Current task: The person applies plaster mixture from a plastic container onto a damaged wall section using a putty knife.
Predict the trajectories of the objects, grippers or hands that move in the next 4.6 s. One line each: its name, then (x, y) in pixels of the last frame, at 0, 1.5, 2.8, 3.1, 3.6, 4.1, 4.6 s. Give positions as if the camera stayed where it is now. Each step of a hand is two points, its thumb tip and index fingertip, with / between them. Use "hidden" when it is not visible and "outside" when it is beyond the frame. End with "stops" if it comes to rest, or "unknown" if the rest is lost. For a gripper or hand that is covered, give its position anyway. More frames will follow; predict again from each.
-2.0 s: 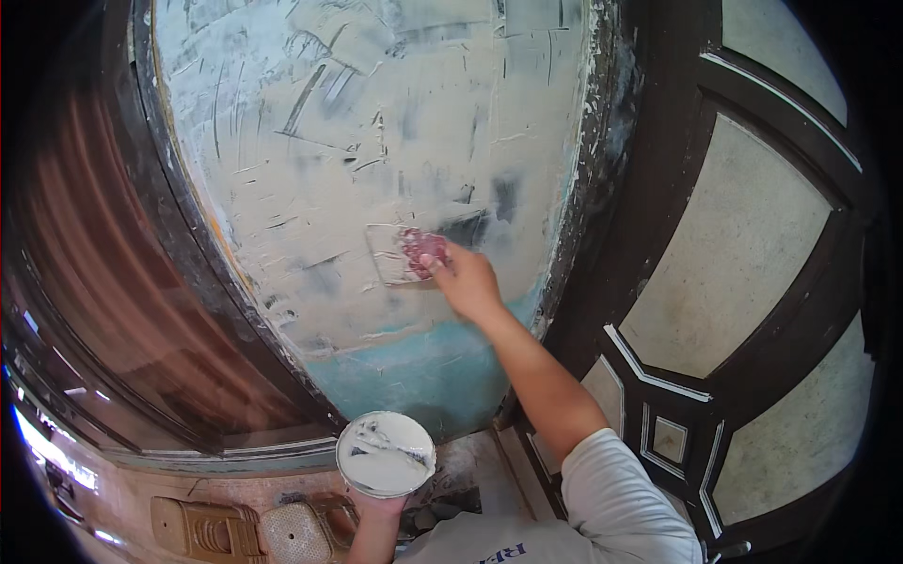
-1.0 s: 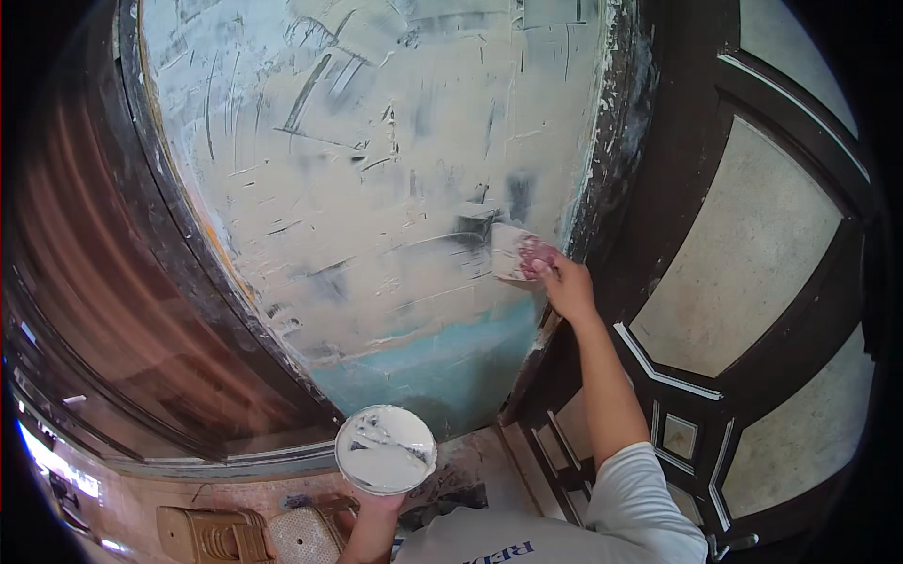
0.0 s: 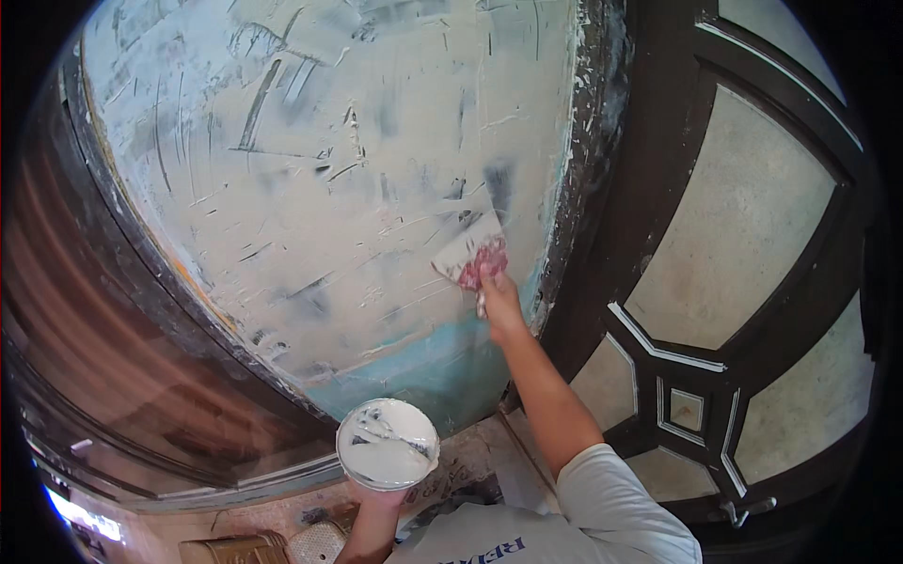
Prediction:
putty knife with red handle: (476, 258) (506, 330) (464, 264) (486, 279) (477, 278) (487, 277) (484, 318)
round plastic container of plaster: (387, 444) (379, 461) (384, 451) (380, 454) stops
left hand: (347, 443)/(375, 417) (337, 456)/(364, 430) (341, 449)/(366, 422) (342, 450)/(368, 424) (339, 457)/(366, 430) stops
right hand: (481, 267)/(475, 279) (521, 339)/(517, 323) (486, 269)/(499, 266) (504, 290)/(511, 285) (481, 293)/(478, 297) (488, 286)/(483, 293) (490, 328)/(485, 339)

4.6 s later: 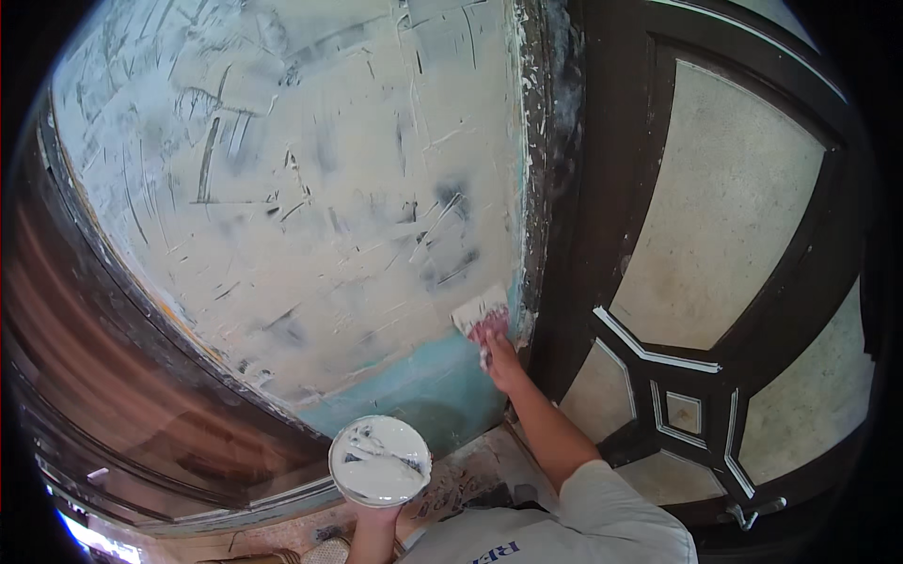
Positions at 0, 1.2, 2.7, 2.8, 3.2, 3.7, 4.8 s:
putty knife with red handle: (484, 319) (432, 220) (338, 384) (335, 386) (354, 388) (380, 395) (336, 431)
round plastic container of plaster: (380, 461) (399, 456) (365, 423) (366, 425) (362, 427) (360, 429) (354, 435)
left hand: (337, 458)/(363, 431) (361, 448)/(387, 426) (324, 407)/(353, 380) (323, 407)/(350, 381) (323, 414)/(349, 391) (320, 420)/(347, 397) (309, 424)/(343, 399)
right hand: (490, 328)/(485, 339) (464, 216)/(473, 207) (365, 385)/(358, 369) (361, 386)/(352, 371) (379, 392)/(376, 378) (394, 402)/(393, 367) (364, 427)/(348, 414)

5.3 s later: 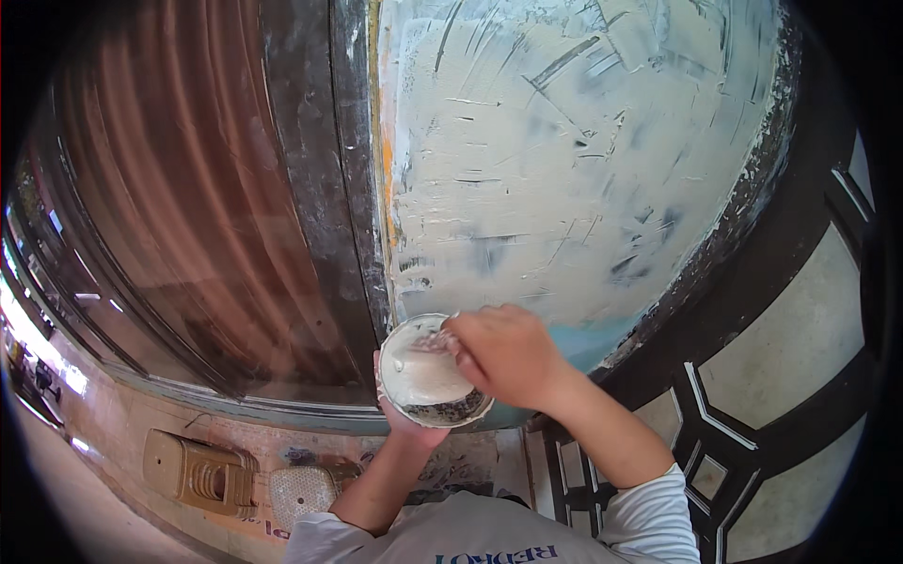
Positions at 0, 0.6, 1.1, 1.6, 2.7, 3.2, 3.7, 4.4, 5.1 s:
putty knife with red handle: (432, 347) (432, 336) (427, 334) (426, 349) (433, 337) (424, 380) (427, 375) (423, 381) (493, 333)
left hand: (376, 354)/(425, 326) (388, 354)/(430, 329) (387, 353)/(427, 329) (384, 361)/(425, 337) (388, 357)/(429, 332) (384, 364)/(422, 340) (388, 366)/(427, 346) (402, 365)/(433, 347) (372, 361)/(412, 335)
right hand: (461, 355)/(454, 339) (456, 333)/(455, 315) (450, 333)/(450, 315) (449, 349)/(451, 331) (454, 342)/(455, 329) (454, 393)/(442, 382) (446, 385)/(437, 377) (446, 396)/(435, 386) (504, 329)/(502, 313)

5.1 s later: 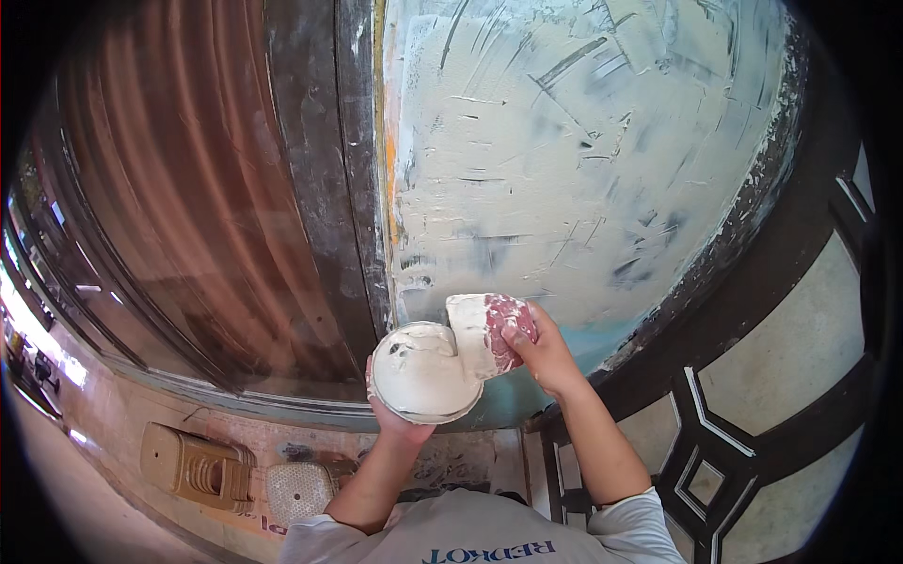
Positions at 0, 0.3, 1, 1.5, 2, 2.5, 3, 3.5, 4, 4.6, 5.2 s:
putty knife with red handle: (492, 333) (503, 328) (565, 209) outside (459, 60) outside outside outside outside outside (523, 278)
round plastic container of plaster: (426, 372) (424, 369) (417, 367) (398, 376) (383, 375) (386, 370) (385, 366) (379, 365) (385, 368) (398, 376) (443, 356)
left hand: (371, 358)/(411, 333) (371, 359)/(407, 333) (361, 356)/(401, 325) (345, 364)/(383, 338) (330, 366)/(367, 339) (333, 364)/(371, 336) (332, 360)/(369, 333) (325, 362)/(362, 331) (334, 362)/(373, 333) (342, 370)/(384, 340) (392, 341)/(429, 316)
right hand: (504, 328)/(502, 312) (513, 332)/(516, 312) (590, 223)/(587, 194) outside (489, 89)/(482, 82) outside outside outside outside outside (565, 281)/(561, 251)

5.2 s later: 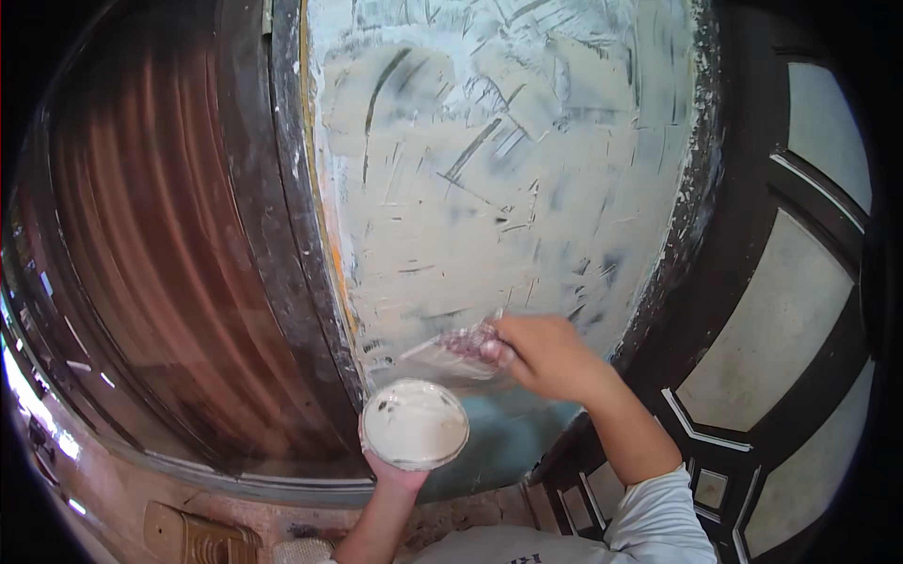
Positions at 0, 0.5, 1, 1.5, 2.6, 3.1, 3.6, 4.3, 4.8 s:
putty knife with red handle: (463, 348) (521, 409) (531, 394) (517, 399) (496, 96) (510, 88) (503, 96) (467, 73) (523, 48)
round plastic container of plaster: (415, 424) (474, 402) (499, 409) (466, 410) (449, 365) (429, 392) (433, 392) (424, 398) (410, 412)
left hand: (367, 416)/(397, 390) (425, 400)/(462, 369) (447, 408)/(482, 376) (413, 412)/(445, 378) (390, 364)/(426, 324) (370, 384)/(406, 350) (376, 385)/(410, 352) (366, 393)/(403, 357) (353, 407)/(387, 372)
right hand: (501, 345)/(494, 320) (551, 428)/(536, 415) (557, 406)/(553, 390) (539, 401)/(535, 392) (536, 82)/(545, 75) (534, 63)/(547, 51) (505, 82)/(521, 52) (477, 44)/(501, 22) (532, 27)/(555, 8)

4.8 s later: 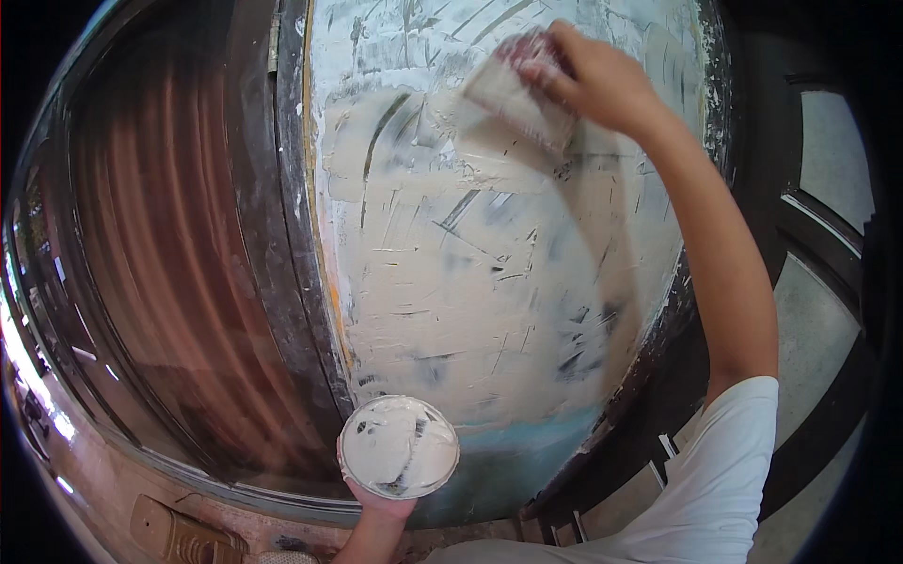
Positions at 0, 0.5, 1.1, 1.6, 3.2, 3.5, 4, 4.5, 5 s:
putty knife with red handle: (523, 90) (551, 72) (561, 40) (591, 72) (539, 435) (524, 352) (478, 128) (451, 120) (443, 141)
round plastic container of plaster: (398, 447) (407, 448) (396, 461) (405, 466) (483, 474) (462, 457) (415, 464) (394, 463) hidden
left hand: (343, 437)/(378, 407) (353, 437)/(388, 409) (344, 453)/(376, 425) (351, 456)/(383, 430) (437, 476)/(461, 445) (410, 457)/(440, 425) (363, 459)/(394, 430) (343, 458)/(376, 430) unknown
right hand: (533, 68)/(558, 45) (557, 57)/(587, 40) (576, 23)/(605, 21) (592, 58)/(624, 56) (551, 435)/(547, 425) (548, 357)/(555, 340) (508, 103)/(526, 95) (480, 127)/(489, 107) (479, 150)/(482, 132)

